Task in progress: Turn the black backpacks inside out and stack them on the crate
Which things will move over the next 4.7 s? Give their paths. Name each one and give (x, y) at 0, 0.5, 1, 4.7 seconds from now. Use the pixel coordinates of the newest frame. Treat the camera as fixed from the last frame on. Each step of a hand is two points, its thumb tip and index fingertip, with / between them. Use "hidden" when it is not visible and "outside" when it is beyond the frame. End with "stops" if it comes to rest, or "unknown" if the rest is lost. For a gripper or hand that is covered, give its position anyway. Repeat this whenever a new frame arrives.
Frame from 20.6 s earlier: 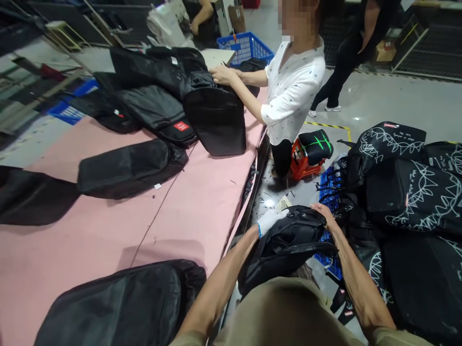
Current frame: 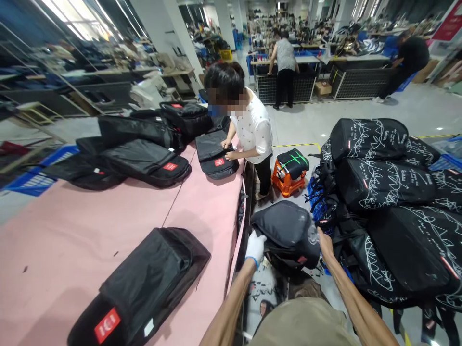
black backpack: hidden (294, 249) (290, 258) hidden
black backpack with red label: (144, 286) (144, 286) (144, 286) (155, 283)

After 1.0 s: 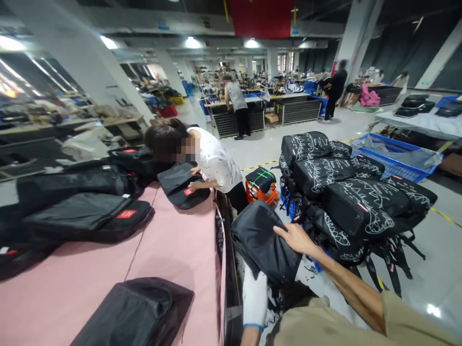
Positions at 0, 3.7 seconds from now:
black backpack with red label: (137, 315) outside
left hand: (263, 264)/(252, 250) outside

